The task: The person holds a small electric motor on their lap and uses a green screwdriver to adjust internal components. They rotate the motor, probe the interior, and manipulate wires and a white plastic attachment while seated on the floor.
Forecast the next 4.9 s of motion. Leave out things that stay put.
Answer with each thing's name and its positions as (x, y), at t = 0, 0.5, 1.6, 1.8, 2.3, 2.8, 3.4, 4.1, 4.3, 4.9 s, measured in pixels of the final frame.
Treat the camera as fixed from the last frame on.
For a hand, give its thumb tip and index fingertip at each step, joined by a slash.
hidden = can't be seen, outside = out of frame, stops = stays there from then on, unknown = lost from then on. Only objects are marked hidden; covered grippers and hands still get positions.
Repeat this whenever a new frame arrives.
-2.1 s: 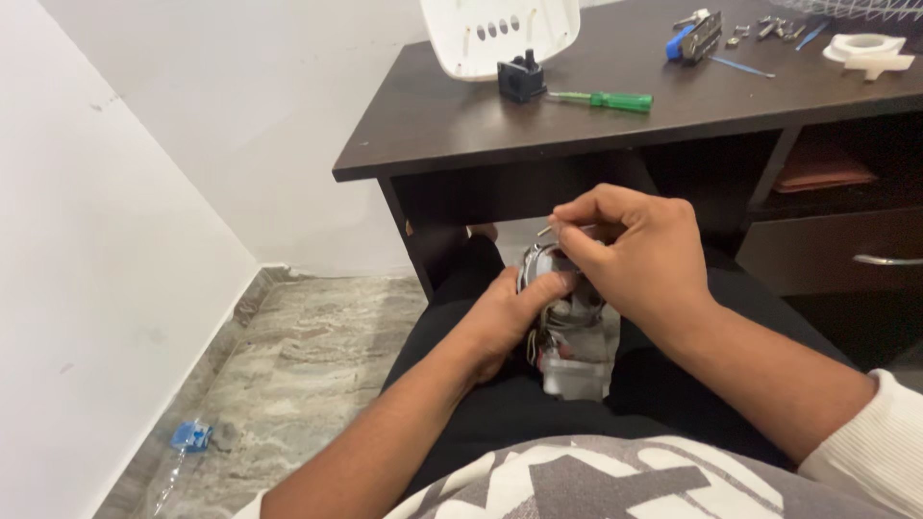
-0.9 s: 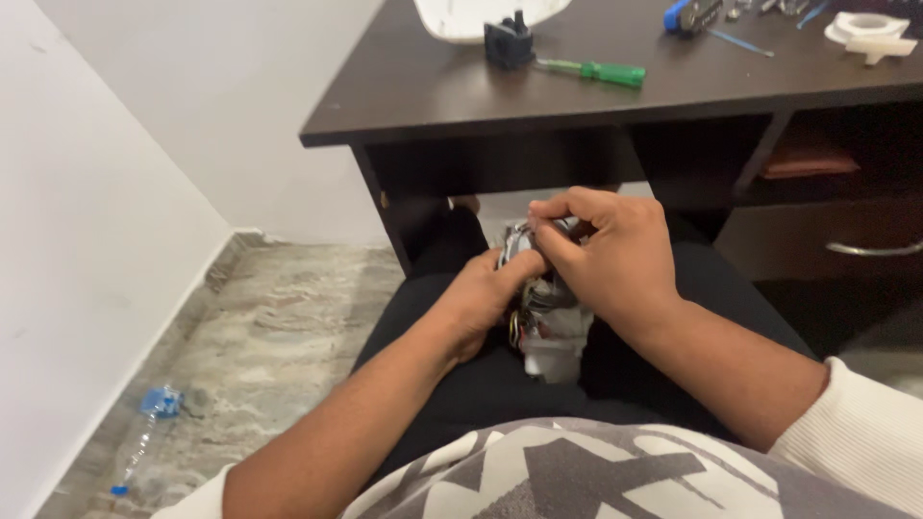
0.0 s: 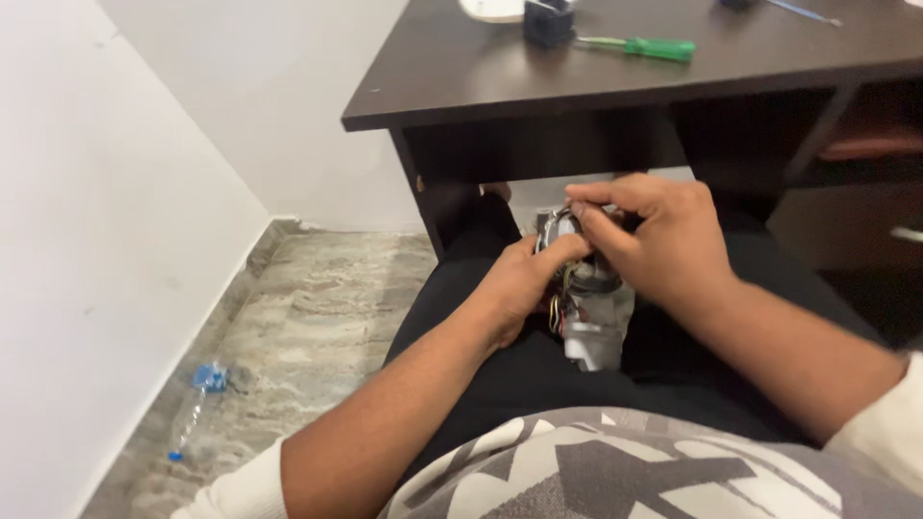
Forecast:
small gray electric motor: (584, 267) (587, 262) (600, 267) (627, 279) (639, 294) (651, 307) (723, 305) (687, 342) (685, 344) (695, 348)
small metal screw: (565, 211) (575, 212) (586, 225) hidden hidden hidden hidden hidden hidden hidden
left hand: (582, 246)/(586, 260) (597, 254)/(590, 244) (623, 281)/(595, 247) (657, 314)/(578, 208) (652, 295)/(566, 233) (659, 318)/(625, 274) (659, 372)/(629, 298) (721, 422)/(706, 294) (716, 420)/(706, 311) (687, 356)/(702, 297)
right hand: (580, 212)/(574, 191) (587, 208)/(581, 191) (602, 224)/(597, 225) (630, 244)/(576, 211) (672, 267)/(606, 253) (673, 302)/(627, 250) (766, 310)/(721, 232) (732, 376)/(706, 265) (730, 377)/(699, 275) (814, 311)/(678, 289)

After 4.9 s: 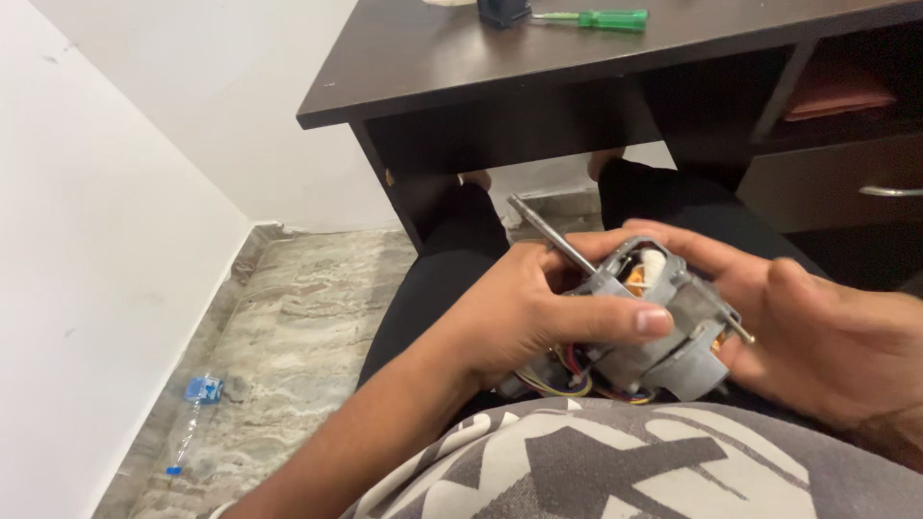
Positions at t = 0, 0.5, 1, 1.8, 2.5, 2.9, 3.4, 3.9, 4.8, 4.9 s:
small gray electric motor: (659, 320) (630, 271) (621, 233) (567, 244) (559, 259) (563, 262) (572, 270) stops
green screwdriver: (591, 19) (591, 19) (591, 19) (591, 19) (611, 106) (590, 150) (580, 169) (569, 180) stops
left hand: (644, 328)/(662, 269) (625, 232)/(646, 238) (638, 205)/(586, 189) (561, 194)/(580, 224) (555, 213)/(565, 226) (555, 215)/(570, 226) (565, 228)/(583, 235) stops
right hand: (768, 271)/(644, 264) (717, 236)/(641, 249) (654, 164)/(616, 218) outside (592, 106)/(626, 90) (593, 139)/(607, 122) (580, 160)/(585, 145) (577, 170)/(569, 153) (582, 167)/(571, 143) (584, 168)/(571, 141)

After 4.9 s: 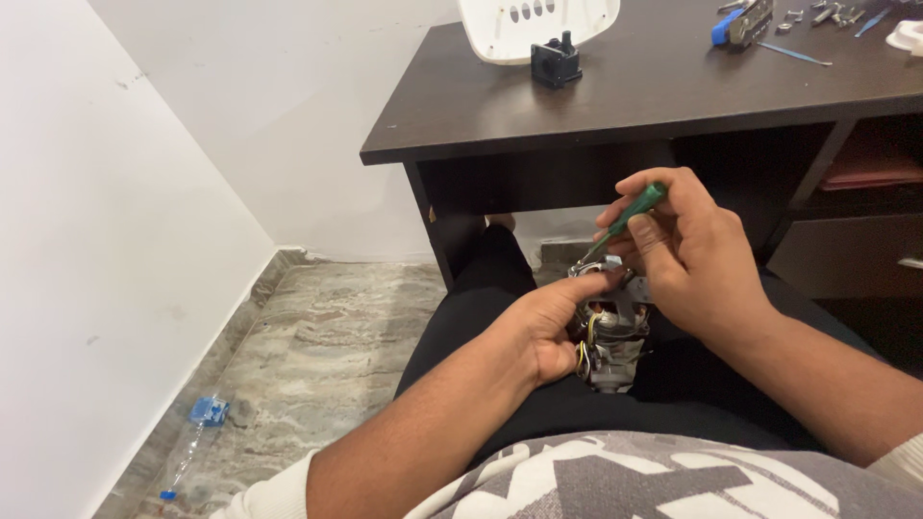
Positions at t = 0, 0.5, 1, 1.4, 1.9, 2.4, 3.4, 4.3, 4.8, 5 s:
small gray electric motor: (613, 310) (612, 305) (622, 306) (649, 319) (653, 323) (651, 337) (640, 330) (632, 329) stops
green screwdriver: (622, 222) (627, 218) (671, 232) (744, 291) (754, 314) (766, 327) (758, 315) (754, 312) (748, 315) (744, 325)
left hand: (605, 274)/(619, 280) (625, 274)/(598, 279) (645, 289)/(585, 286) (687, 340)/(597, 284) (694, 368)/(634, 288) (646, 408)/(631, 289) (656, 376)/(631, 290) (653, 355)/(644, 281) (645, 364)/(646, 296) (646, 363)/(648, 296)
right hand: (635, 216)/(625, 192) (636, 210)/(632, 170) (683, 231)/(706, 206) (750, 284)/(783, 297) (774, 314)/(772, 336) (770, 323)/(787, 333) (771, 295)/(792, 341) (758, 313)/(762, 318) (740, 325)/(754, 319) (751, 312)/(761, 344)

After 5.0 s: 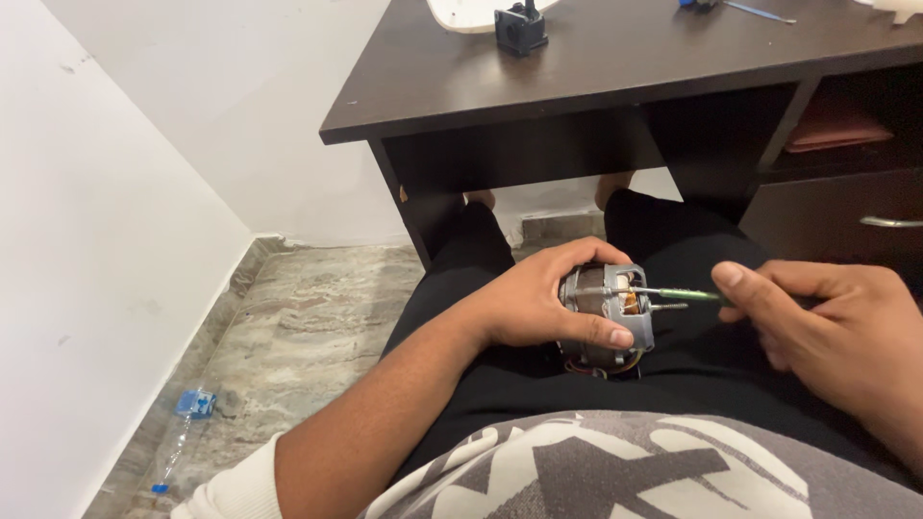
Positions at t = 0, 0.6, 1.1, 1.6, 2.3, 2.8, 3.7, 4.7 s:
small gray electric motor: (606, 311) (610, 311) (607, 309) (609, 309) (612, 310) (613, 310) (619, 321) (617, 335)
green screwdriver: (724, 298) (742, 285) (737, 280) (736, 287) (724, 283) (728, 285) (726, 317) (723, 346)
left hand: (622, 343)/(625, 272) (629, 345)/(628, 273) (629, 340)/(624, 272) (630, 339)/(625, 275) (637, 345)/(624, 270) (639, 347)/(629, 269) (620, 394)/(642, 264) (617, 404)/(629, 306)
right hand: (731, 284)/(742, 317) (758, 271)/(743, 284) (757, 270)/(744, 280) (758, 267)/(763, 309) (734, 278)/(743, 283) (736, 280)/(732, 284) (731, 313)/(741, 326) (698, 353)/(712, 346)

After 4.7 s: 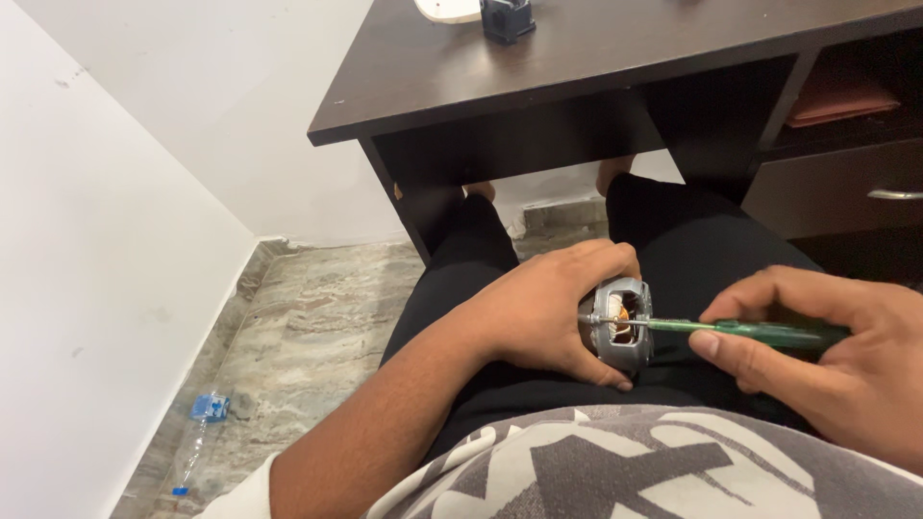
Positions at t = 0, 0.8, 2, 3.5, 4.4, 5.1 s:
small gray electric motor: (616, 324) (615, 316) (598, 304) (620, 278) (601, 293) (596, 291)
green screwdriver: (725, 330) (716, 312) (606, 237) (611, 215) (684, 203) (713, 225)
left hand: (618, 394)/(627, 294) (628, 384)/(629, 276) (609, 343)/(602, 267) (633, 342)/(618, 243) (616, 312)/(604, 241) (615, 299)/(607, 252)
right hand: (700, 338)/(714, 331) (722, 313)/(725, 333) (603, 374)/(592, 242) (641, 313)/(620, 252) (677, 254)/(675, 171) (719, 219)/(713, 218)

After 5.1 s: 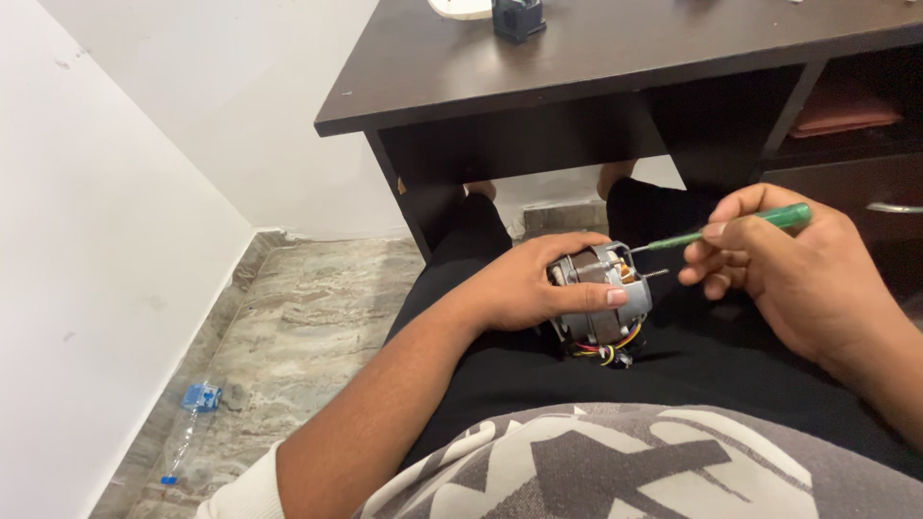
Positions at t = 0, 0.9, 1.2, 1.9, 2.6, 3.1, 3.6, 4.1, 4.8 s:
small gray electric motor: (598, 293) (601, 295) (600, 297) (601, 295) (600, 295) (598, 295) (599, 294) (602, 297) (624, 317)
green screwdriver: (717, 232) (708, 231) (708, 233) (708, 229) (709, 233) (705, 238) (706, 236) (714, 253) (740, 293)
left hand: (617, 301)/(611, 255) (621, 306)/(611, 254) (620, 312)/(612, 259) (621, 308)/(613, 261) (622, 307)/(611, 258) (621, 309)/(610, 256) (619, 310)/(611, 257) (619, 322)/(609, 252) (643, 377)/(637, 285)
right hand: (723, 227)/(717, 226) (709, 220)/(712, 240) (718, 216)/(735, 179) (725, 215)/(734, 193) (726, 223)/(728, 197) (727, 227)/(727, 203) (717, 223)/(722, 221) (723, 249)/(724, 259) (731, 283)/(746, 301)

